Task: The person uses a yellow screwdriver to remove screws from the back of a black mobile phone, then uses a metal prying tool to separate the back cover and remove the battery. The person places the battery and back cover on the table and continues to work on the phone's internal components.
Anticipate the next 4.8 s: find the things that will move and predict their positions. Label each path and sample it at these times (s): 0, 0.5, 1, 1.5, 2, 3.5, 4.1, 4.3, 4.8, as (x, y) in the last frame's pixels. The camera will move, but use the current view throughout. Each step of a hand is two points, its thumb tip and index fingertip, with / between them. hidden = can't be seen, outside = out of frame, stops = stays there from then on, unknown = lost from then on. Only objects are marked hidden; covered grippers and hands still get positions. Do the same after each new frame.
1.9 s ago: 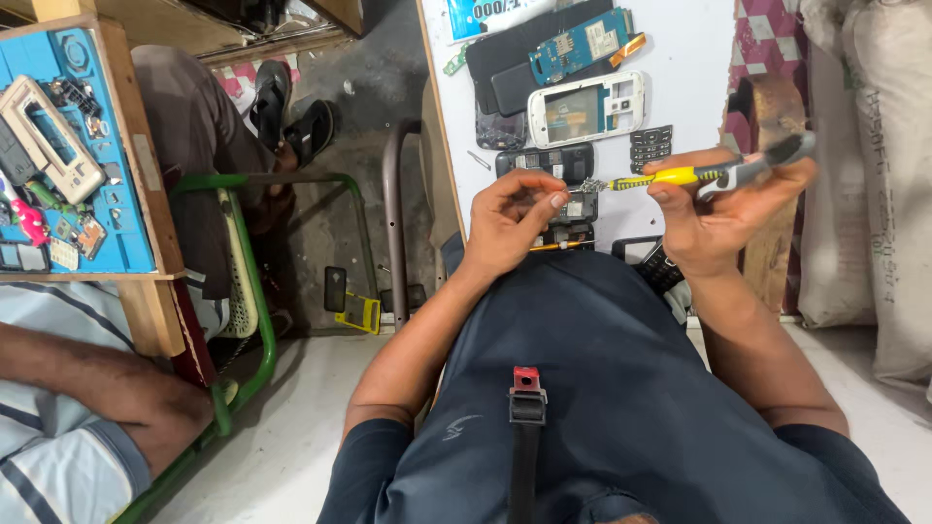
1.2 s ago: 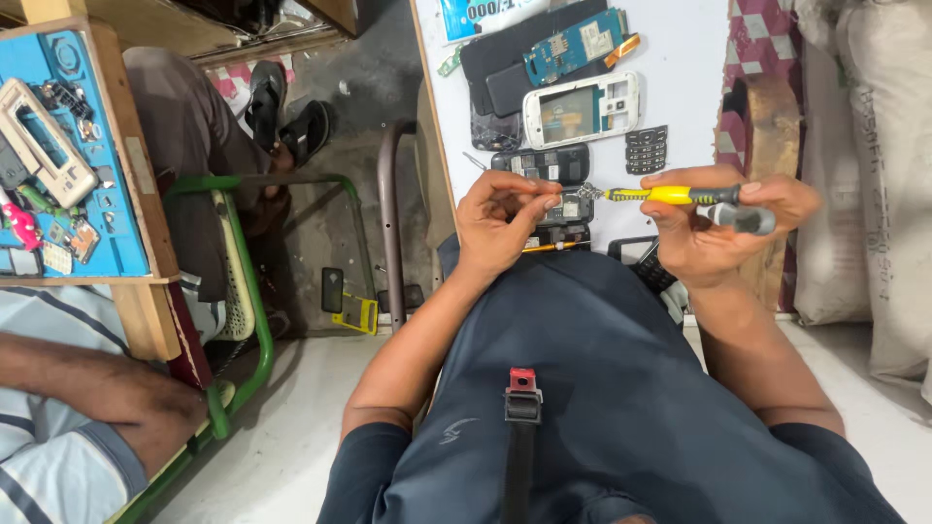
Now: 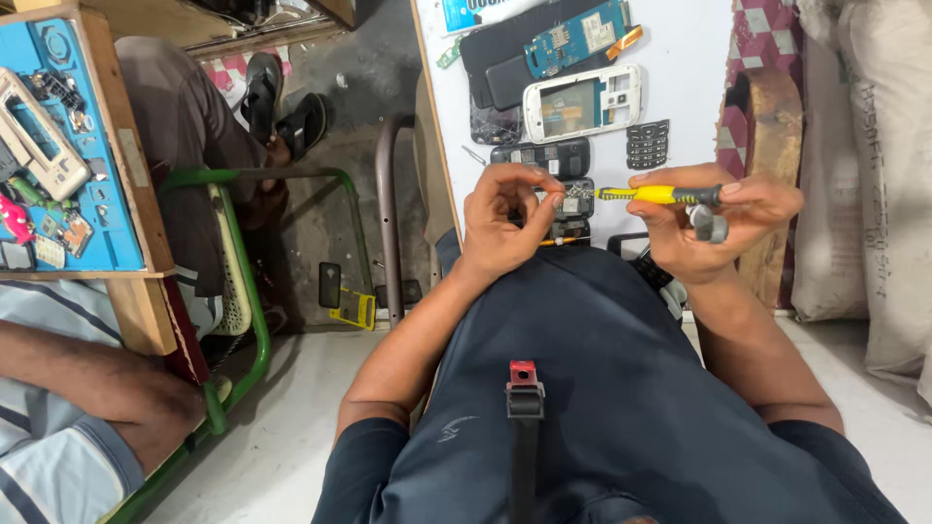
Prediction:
yellow and black screwdriver: (654, 194) (660, 193) (652, 198) (651, 197) (653, 191) (578, 183) (650, 185) (622, 187) (559, 193)
grey and white toothbrush: (705, 221) (718, 223) (700, 236) (693, 236) (690, 228) (568, 205) (682, 195) (635, 204) (556, 217)
left hand: (555, 198)/(537, 176) (554, 196)/(523, 175) (553, 194)/(526, 174) (554, 194)/(528, 171) (558, 194)/(529, 159) (491, 179)/(485, 161) (495, 184)/(477, 150) stops
right hand: (635, 197)/(715, 180) (639, 201)/(653, 193) (626, 197)/(701, 180) (632, 191)/(715, 189) (633, 192)/(717, 188) (581, 178)/(604, 177) (645, 184)/(700, 179) (624, 192)/(669, 181) (561, 192)/(581, 184)

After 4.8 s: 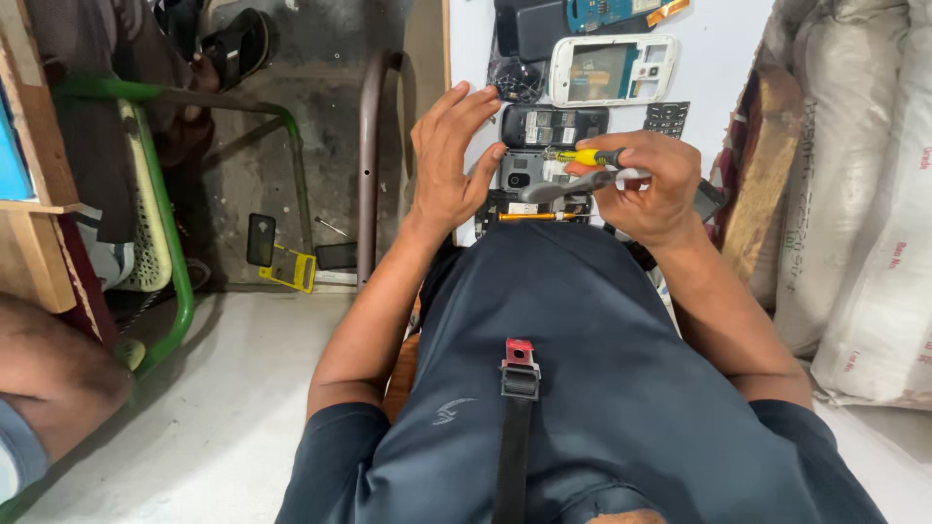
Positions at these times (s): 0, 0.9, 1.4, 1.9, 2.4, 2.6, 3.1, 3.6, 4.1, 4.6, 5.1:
yellow and black screwdriver: (587, 157) (586, 185) (595, 188) (579, 152) (576, 154) (565, 160) (543, 158) (562, 153) (558, 170) (572, 153) (591, 49)
grey and white toothbrush: (580, 183) (582, 214) (598, 209) (578, 172) (571, 174) (543, 189) (509, 207) (530, 205) (521, 213) (577, 201) (756, 48)
left hand: (501, 144)/(494, 104) (501, 142)/(493, 102) (481, 138)/(492, 105) (484, 139)/(493, 113) (491, 136)/(494, 112) (507, 156)/(499, 120) (540, 185)/(522, 139) (545, 182)/(534, 134) (535, 196)/(524, 151) (555, 195)/(541, 145) (555, 96)/(554, 76)
right hand: (582, 158)/(622, 148) (572, 194)/(624, 177) (579, 196)/(637, 176) (570, 157)/(610, 141) (575, 151)/(608, 145) (571, 164)/(594, 159) (555, 168)/(560, 156) (562, 170)/(581, 153) (545, 187)/(581, 178) (568, 163)/(606, 145) (705, 94)/(710, 91)

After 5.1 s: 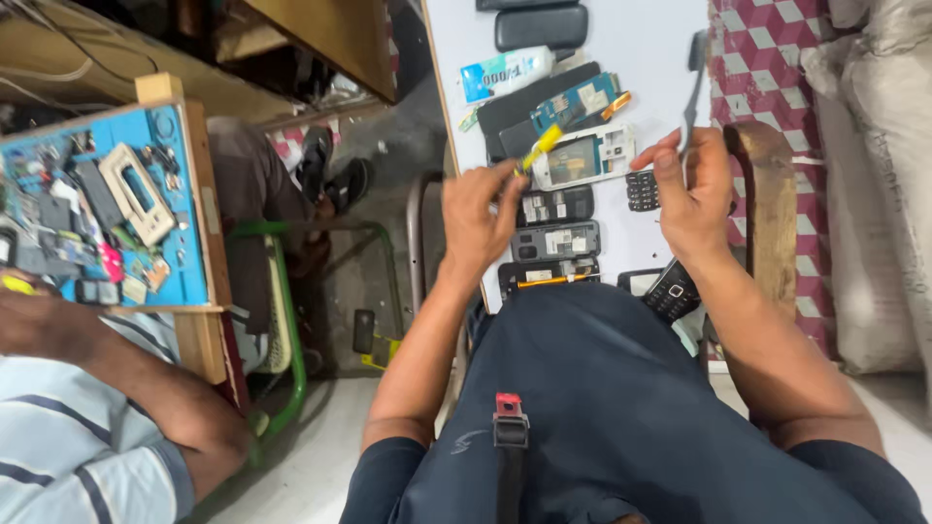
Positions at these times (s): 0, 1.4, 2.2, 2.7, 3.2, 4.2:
yellow and black screwdriver: (546, 141) (630, 155) (633, 156) (659, 151) (654, 158) (648, 180)
grey and white toothbrush: (692, 111) (718, 115) (711, 116) (763, 127) (756, 136) (748, 192)
left hand: (526, 179)/(521, 165) (561, 197)/(556, 181) (559, 196)/(554, 186) (556, 196)/(552, 184) (550, 203)/(539, 202) (554, 198)/(542, 200)
right hand: (657, 154)/(667, 150) (641, 156)/(680, 126) (637, 162)/(682, 134) (663, 159)/(724, 136) (655, 167)/(718, 146) (644, 192)/(714, 172)

